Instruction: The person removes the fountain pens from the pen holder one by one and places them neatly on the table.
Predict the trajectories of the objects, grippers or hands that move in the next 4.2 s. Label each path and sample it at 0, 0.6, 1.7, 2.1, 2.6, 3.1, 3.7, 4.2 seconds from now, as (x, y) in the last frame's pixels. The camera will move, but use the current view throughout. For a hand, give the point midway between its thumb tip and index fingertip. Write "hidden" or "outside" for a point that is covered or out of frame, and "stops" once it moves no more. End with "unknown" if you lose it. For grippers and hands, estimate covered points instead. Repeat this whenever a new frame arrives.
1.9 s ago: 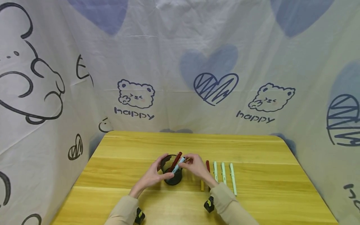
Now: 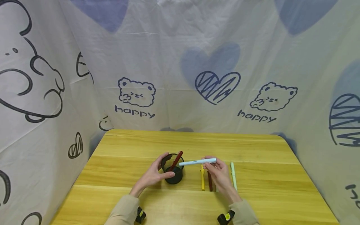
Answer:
light blue fountain pen: (198, 162) (210, 164) (232, 169) (237, 169) (242, 169) (246, 172) (246, 174) (246, 177)
right hand: (203, 158) (214, 158) (234, 160) (238, 160) (242, 159) (242, 158) (244, 160) (242, 163)

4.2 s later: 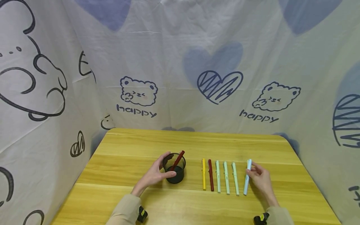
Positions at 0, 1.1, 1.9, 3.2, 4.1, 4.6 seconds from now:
right hand: (243, 163) (240, 169) (240, 168) (239, 167) (239, 165) (215, 156)

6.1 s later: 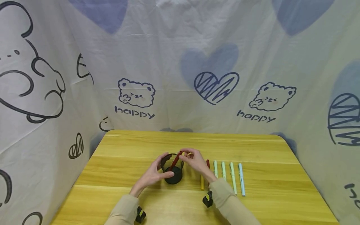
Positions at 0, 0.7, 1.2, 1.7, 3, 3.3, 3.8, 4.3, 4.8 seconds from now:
dark red fountain pen: (176, 161) (179, 164) (182, 162) (186, 161) (217, 162) (224, 164) (231, 168) (241, 171) (248, 174)
right hand: (179, 152) (179, 156) (185, 153) (194, 152) (222, 156) (227, 158) (232, 159) (240, 160) (245, 161)

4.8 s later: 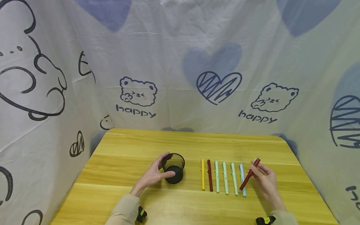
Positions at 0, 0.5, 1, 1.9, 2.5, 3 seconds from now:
dark red fountain pen: (250, 174) (255, 177) (255, 180) (253, 181) (253, 182) hidden
right hand: (246, 162) (249, 163) (248, 166) (246, 168) (246, 170) unknown

